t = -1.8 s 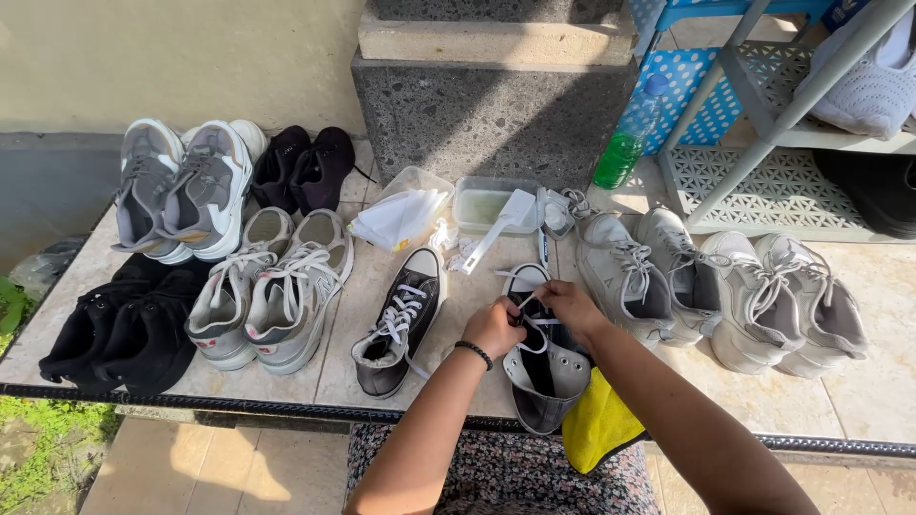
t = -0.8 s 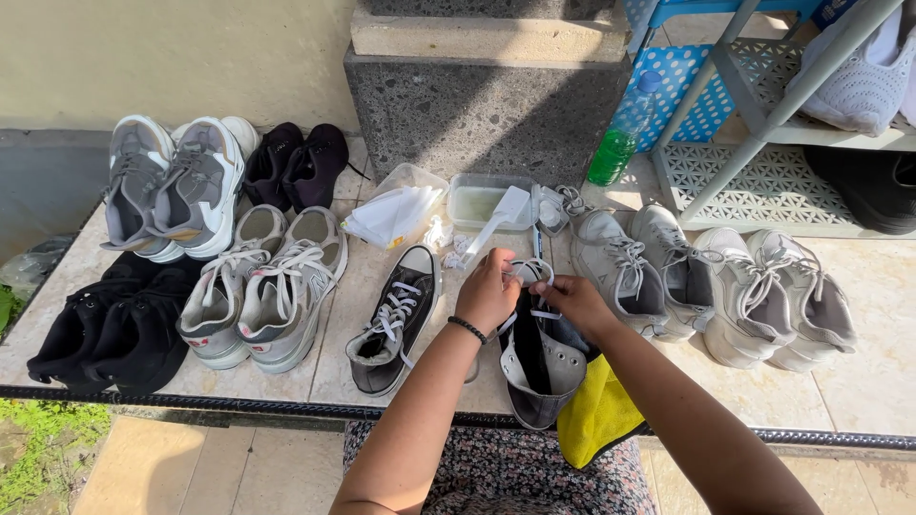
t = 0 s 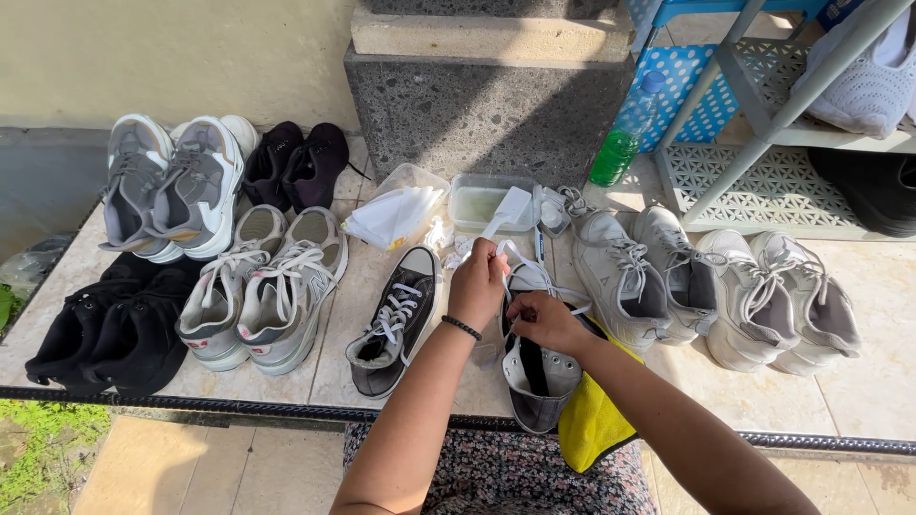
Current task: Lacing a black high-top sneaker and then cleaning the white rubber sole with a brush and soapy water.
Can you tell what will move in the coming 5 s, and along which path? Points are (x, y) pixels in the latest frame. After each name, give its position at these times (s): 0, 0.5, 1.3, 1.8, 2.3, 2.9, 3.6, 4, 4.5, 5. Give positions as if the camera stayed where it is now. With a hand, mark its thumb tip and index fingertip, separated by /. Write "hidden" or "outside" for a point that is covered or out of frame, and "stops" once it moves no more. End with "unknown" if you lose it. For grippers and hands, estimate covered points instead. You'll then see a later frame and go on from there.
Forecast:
white shoelace: (524, 272) (512, 287) (513, 260) (503, 285) (503, 289) (493, 284) (471, 296) (532, 310) (510, 286) (485, 302)
left hand: (498, 257)/(495, 259) (504, 308)/(495, 304) (492, 228)/(493, 234) (512, 320)/(506, 300) (504, 298)/(503, 304) (478, 265)/(482, 280) (532, 322)/(531, 305) (533, 319)/(536, 292) (506, 272)/(513, 282) (464, 278)/(468, 301)
right hand: (512, 324)/(508, 314) (532, 287)/(527, 290) (511, 310)/(512, 296) (512, 320)/(519, 311) (539, 294)/(538, 287) (538, 300)/(535, 293) (549, 306)/(552, 312) (552, 298)/(548, 303) (549, 297)/(553, 302) (544, 296)/(548, 299)

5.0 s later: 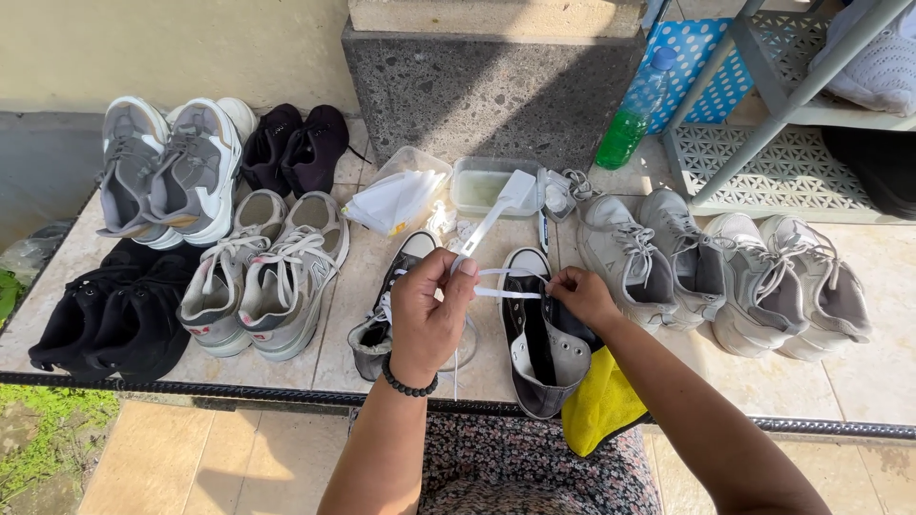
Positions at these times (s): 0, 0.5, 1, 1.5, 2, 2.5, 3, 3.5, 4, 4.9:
white shoelace: (490, 289) (552, 243) (523, 266) (534, 238) (539, 229) (537, 275) (534, 254) (534, 295) (462, 312) (454, 316)
left hand: (469, 264)/(472, 287) (505, 283)/(497, 270) (554, 258)/(554, 261) (516, 262)/(522, 246) (497, 255)/(512, 236) (562, 266)/(563, 265) (555, 231)/(557, 227) (544, 254)/(553, 261) (517, 307)/(510, 301) (527, 322)/(512, 325)
right hand: (550, 282)/(553, 285) (584, 228)/(585, 235) (567, 279)/(565, 271) (572, 260)/(569, 268) (618, 217)/(614, 226) (586, 255)/(592, 227) (561, 277)/(562, 283) (563, 263)/(560, 246) (547, 308)/(546, 294) (531, 306)/(552, 293)

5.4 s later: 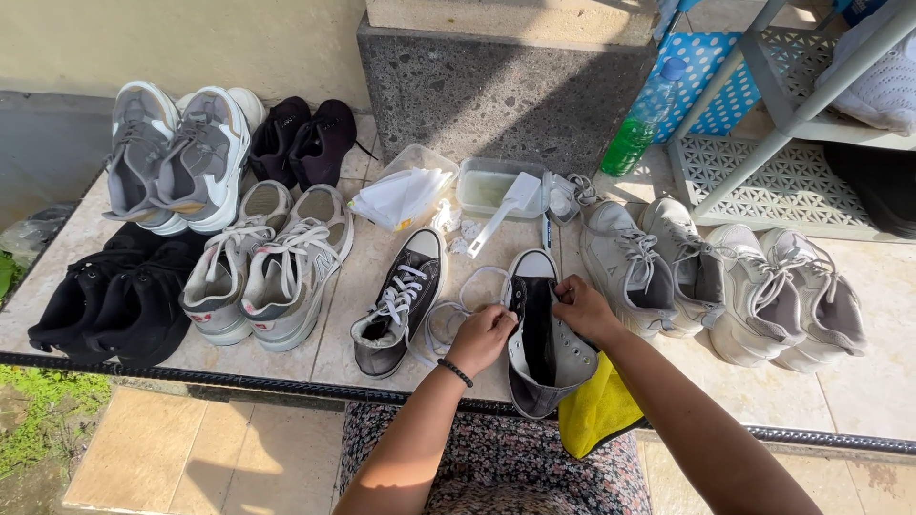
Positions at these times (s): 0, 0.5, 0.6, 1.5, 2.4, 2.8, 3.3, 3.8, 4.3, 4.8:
black high-top sneaker: (542, 340) (541, 340) (541, 339) (525, 338) stops
white shoelace: (457, 315) (462, 293) (453, 302) stops
yellow and grey cloth: (597, 399) (597, 399) (605, 379) (603, 373) (573, 321) stops
black and white toothbrush: (545, 220) (545, 220) (545, 220) (545, 220) (543, 211) (552, 202) (558, 206) (563, 206) (560, 207) (556, 200)
left hand: (513, 310)/(510, 319) (494, 312)/(485, 308) (505, 305)/(494, 326) (510, 321)/(498, 330) (522, 333)/(512, 326) stops
right hand: (552, 306)/(558, 294) (580, 288)/(576, 286) (581, 305)/(575, 308) (600, 312)/(590, 286) (541, 238)/(548, 234) (559, 226)/(564, 218) (562, 229)/(567, 221) (560, 238)/(577, 210) (563, 233)/(569, 205) (563, 222)/(568, 197)

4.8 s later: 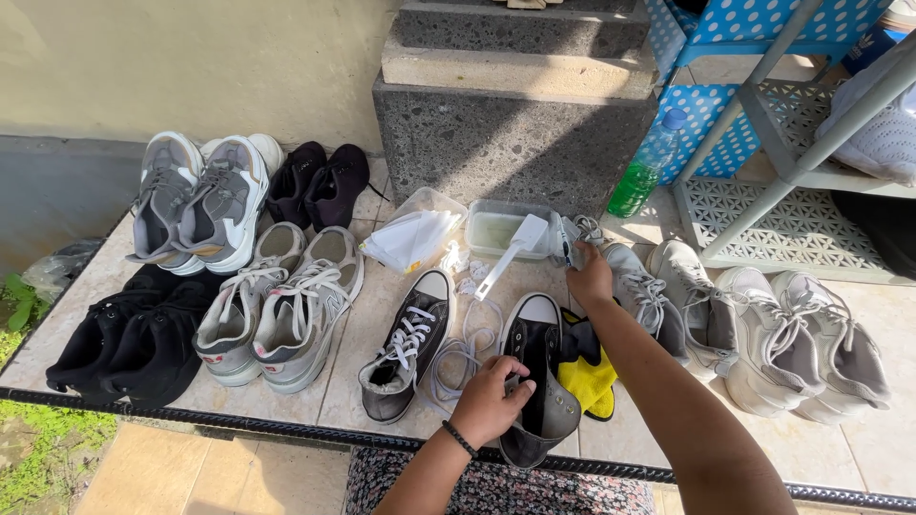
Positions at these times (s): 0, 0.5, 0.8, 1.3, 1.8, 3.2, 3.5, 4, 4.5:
yellow and grey cloth: (585, 369) (583, 348) (592, 372) (588, 383) stops
left hand: (532, 384)/(525, 375) (533, 383)/(529, 378) (532, 383)/(525, 376) (531, 386)/(526, 378) (532, 385)/(529, 380) (516, 379)/(508, 373) (514, 377)/(511, 374) (510, 367)/(505, 361) (512, 372)/(505, 354)
right hand: (573, 268)/(578, 243) (585, 374)/(569, 353) (623, 343)/(606, 326) (569, 288)/(564, 269) (570, 275)/(577, 265) (571, 353)/(564, 332) (538, 370)/(547, 344) (537, 411)/(526, 385) (561, 315)/(561, 305)

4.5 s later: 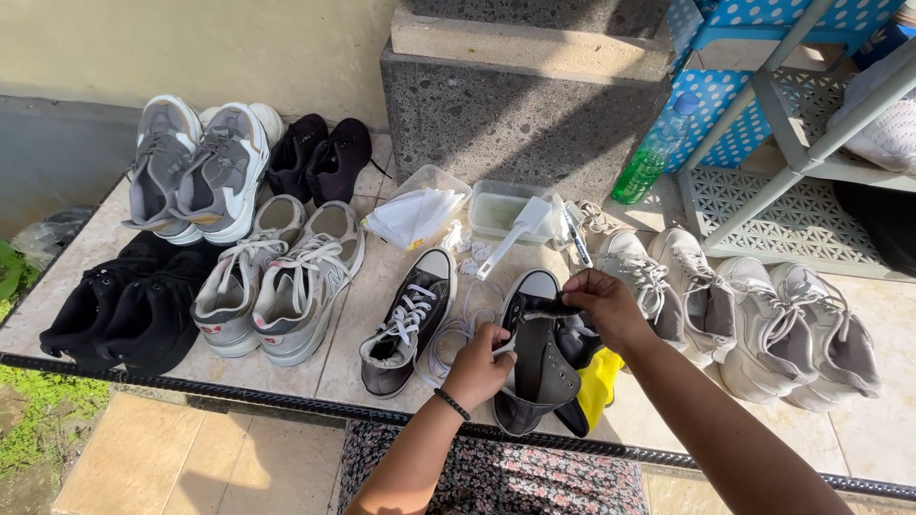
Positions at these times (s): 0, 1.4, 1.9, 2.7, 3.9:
white scrub brush: (515, 233) (515, 233) (515, 233) (521, 220) (531, 196)
left hand: (511, 352)/(504, 334) (520, 296)/(523, 292) (538, 354)/(533, 344) (532, 378)/(532, 369) (534, 377)/(532, 368)
right hand: (561, 298)/(562, 287) (552, 311)/(546, 298) (537, 279)/(533, 274) (522, 245)/(534, 231) (546, 226)/(550, 210)

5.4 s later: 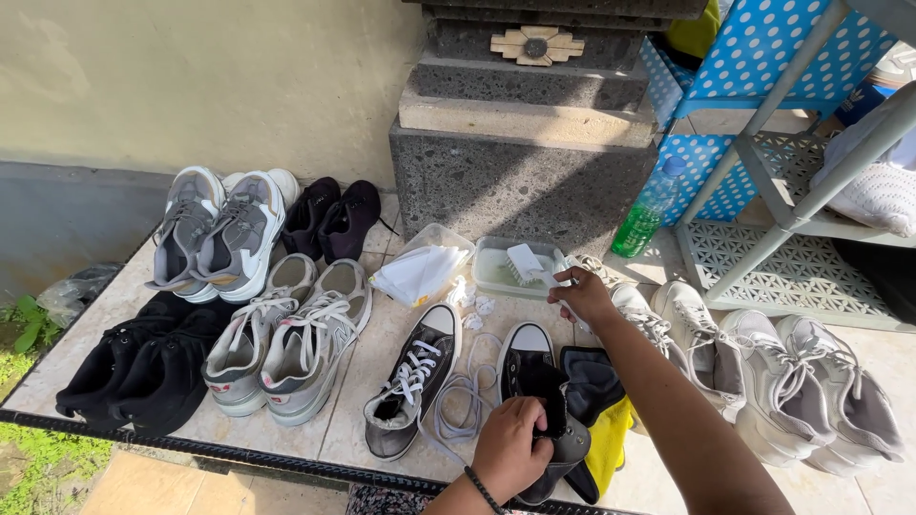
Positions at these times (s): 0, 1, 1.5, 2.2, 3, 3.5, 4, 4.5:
black high-top sneaker: (538, 405) (539, 406) (537, 403) (538, 406) (540, 421) stops
white scrub brush: (537, 272) (533, 274) (535, 254) (534, 248) (534, 273) (545, 271) (550, 328) (587, 351)
left hand: (539, 438)/(538, 428) (541, 437)/(540, 427) (538, 432)/(537, 423) (541, 433)/(540, 422) (525, 377)/(521, 362) (516, 356)/(519, 347) (522, 370)/(538, 371) (523, 454)/(531, 460)
right hand: (552, 291)/(557, 283) (546, 299)/(550, 288) (548, 288)/(552, 276) (545, 286)/(549, 273) (548, 305)/(551, 293) (563, 319)/(563, 302) (555, 401)/(560, 390) (583, 419)/(587, 415)

